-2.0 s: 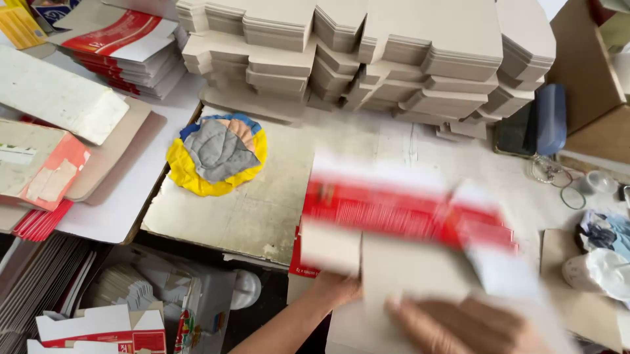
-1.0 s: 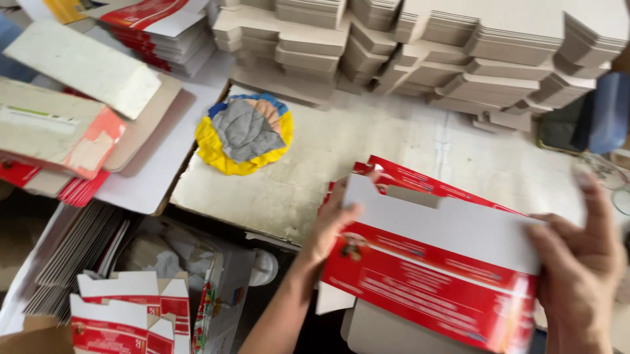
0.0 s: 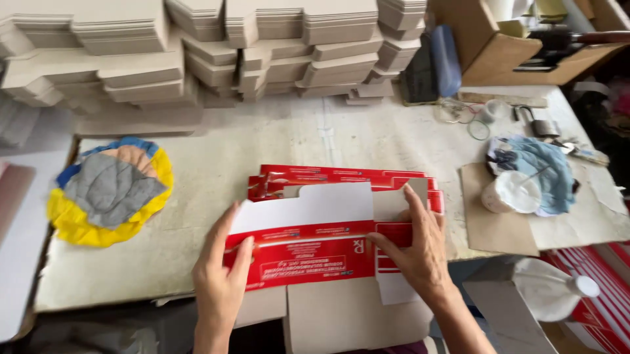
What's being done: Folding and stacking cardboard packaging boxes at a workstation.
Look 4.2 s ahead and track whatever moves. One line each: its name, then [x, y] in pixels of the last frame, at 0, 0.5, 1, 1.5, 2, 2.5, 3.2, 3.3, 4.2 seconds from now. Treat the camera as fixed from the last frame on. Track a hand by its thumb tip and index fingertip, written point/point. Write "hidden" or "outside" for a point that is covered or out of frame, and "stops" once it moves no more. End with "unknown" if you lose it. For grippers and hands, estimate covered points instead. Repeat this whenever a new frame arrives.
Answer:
red and white printed carton: [320, 256] [327, 252] [322, 255] [324, 255] [327, 259] [339, 252] [355, 287] [349, 286] [361, 315]
left hand: [251, 245]/[230, 206] [293, 271]/[249, 224] [288, 273]/[252, 227] [295, 275]/[254, 232] [298, 278]/[254, 236] [306, 275]/[262, 255] [323, 229]/[333, 192] [326, 224]/[333, 197] [372, 312]/[353, 304]
right hand: [369, 238]/[404, 187] [402, 221]/[425, 173] [510, 208]/[484, 185] [428, 206]/[419, 191] [428, 216]/[414, 208] [295, 241]/[252, 225] [428, 236]/[480, 197] [433, 235]/[483, 195] [381, 269]/[347, 199]

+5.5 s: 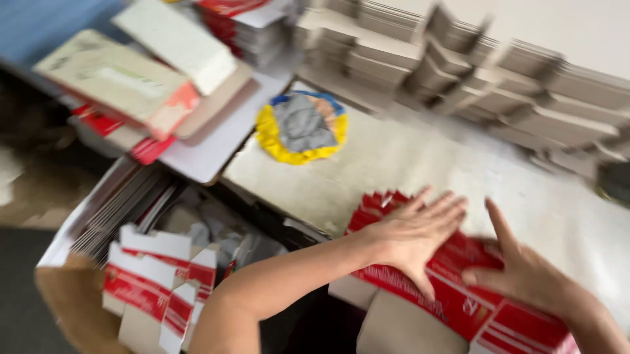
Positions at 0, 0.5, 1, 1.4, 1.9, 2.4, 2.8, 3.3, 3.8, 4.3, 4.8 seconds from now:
bundle of folded red cartons: [443, 280] [391, 270] [480, 196] [563, 218] [450, 172] [75, 75] [258, 140] [408, 162] [399, 152] [403, 155] [398, 162]
yellow, grey and blue cloth pad: [301, 126] [301, 126] [301, 126] [301, 126] [301, 126] [302, 120] [411, 170] outside [543, 183] [535, 197] [561, 203]
left hand: [422, 304]/[456, 214] [420, 302]/[424, 263] [472, 223]/[477, 177] [505, 228]/[481, 220] [417, 197]/[394, 169] [80, 171]/[60, 133] [186, 224]/[165, 198] [378, 210]/[394, 119] [382, 195]/[408, 123] [380, 212]/[412, 118] [378, 221]/[408, 125]

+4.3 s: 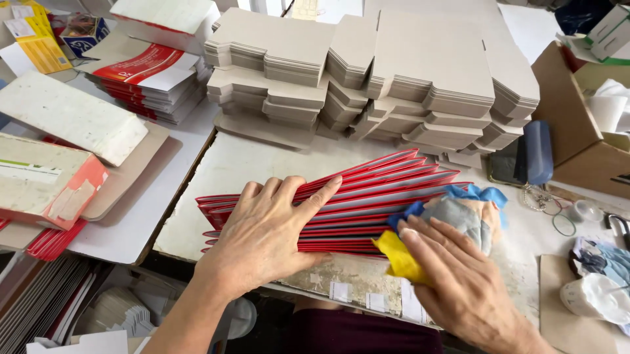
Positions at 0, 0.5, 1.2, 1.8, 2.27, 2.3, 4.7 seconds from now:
bundle of folded red cartons: [335, 209] [332, 216] [327, 227] [332, 217] [336, 218] [336, 218] [398, 219]
yellow, grey and blue cloth pad: [448, 228] [470, 226] [437, 199] [475, 277] stops
left hand: [328, 265]/[337, 172] [328, 275]/[335, 178] [325, 278]/[319, 176] [323, 268]/[310, 169] [323, 269]/[312, 170] [322, 269]/[311, 170] [300, 298]/[257, 198]
right hand: [417, 277]/[418, 224] [459, 285]/[466, 226] [399, 229]/[391, 169] [468, 264]/[510, 214] [487, 240]/[517, 208] [488, 238]/[524, 206] [465, 245]/[450, 221]

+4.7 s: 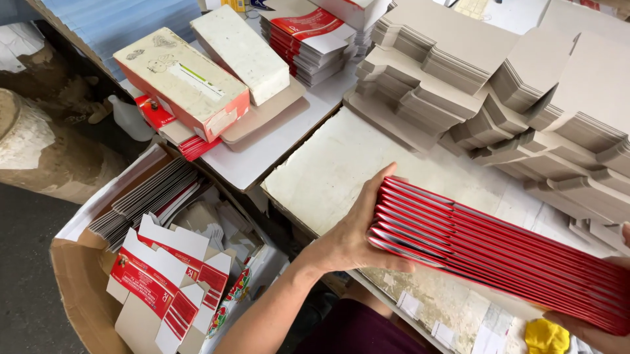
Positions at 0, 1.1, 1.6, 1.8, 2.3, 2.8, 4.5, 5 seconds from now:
bundle of folded red cartons: [502, 251] [490, 263] [482, 253] [484, 254] [477, 251] [487, 261] hidden hidden
yellow, grey and blue cloth pad: [547, 337] [547, 337] [547, 337] [547, 337] [484, 351] [350, 175] [348, 156] [348, 156]
left hand: [401, 277]/[387, 167] [463, 286]/[458, 249] unknown
right hand: [550, 312]/[541, 280] [541, 320]/[617, 243] [539, 318]/[620, 241] [542, 320]/[628, 244] [530, 316]/[614, 233] [535, 313]/[615, 237] unknown

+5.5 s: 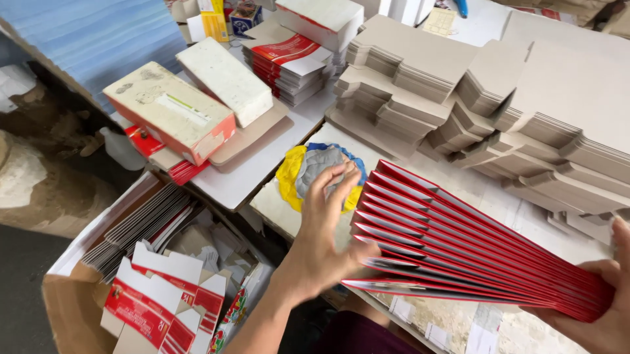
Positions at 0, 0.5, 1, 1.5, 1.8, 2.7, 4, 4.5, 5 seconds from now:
bundle of folded red cartons: hidden [466, 239] [522, 268] [484, 277] [472, 264] [493, 268] [435, 251] [431, 237] [319, 39]
left hand: [380, 256]/[361, 180] [418, 245]/[417, 198] [476, 297]/[445, 270] [450, 289]/[441, 251] [398, 270]/[401, 215] [397, 254]/[390, 209] [399, 270]/[394, 240] [407, 265]/[395, 239] [193, 149]/[209, 142]

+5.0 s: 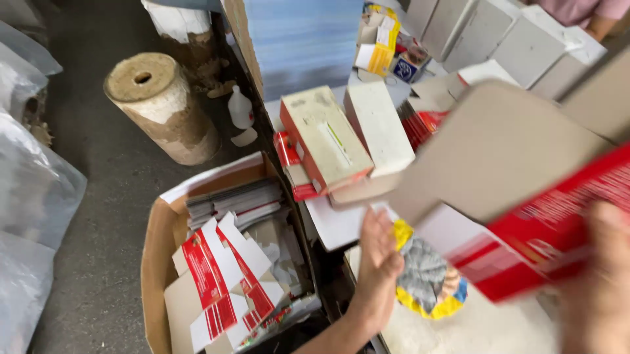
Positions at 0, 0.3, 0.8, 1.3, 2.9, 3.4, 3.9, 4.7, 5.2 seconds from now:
bundle of folded red cartons: [541, 192] [368, 56] [321, 2] [308, 23] [338, 105] [323, 112] [304, 103] stops
white rectangular block: [379, 128] [382, 131] [388, 136] [417, 182] [408, 247] [408, 247] [408, 247] [408, 247] [325, 137]
cream and orange block: [325, 138] [325, 138] [325, 138] [325, 138] [499, 135] [374, 125] [378, 142] [383, 136] [383, 136]
left hand: [394, 259]/[368, 210] [313, 196]/[323, 191] [287, 152]/[306, 150] [285, 154]/[302, 157] [279, 164]/[293, 173] [286, 159]/[293, 165] [300, 174]/[275, 153] [294, 170]/[280, 151] [291, 171]/[279, 150]
right hand: [591, 213]/[587, 193] [387, 130]/[433, 104] [356, 158]/[386, 122] [422, 205]/[466, 161] [547, 168]/[533, 165] [368, 149]/[403, 92] [357, 158]/[385, 113] [467, 295]/[494, 273] [323, 174]/[372, 117]

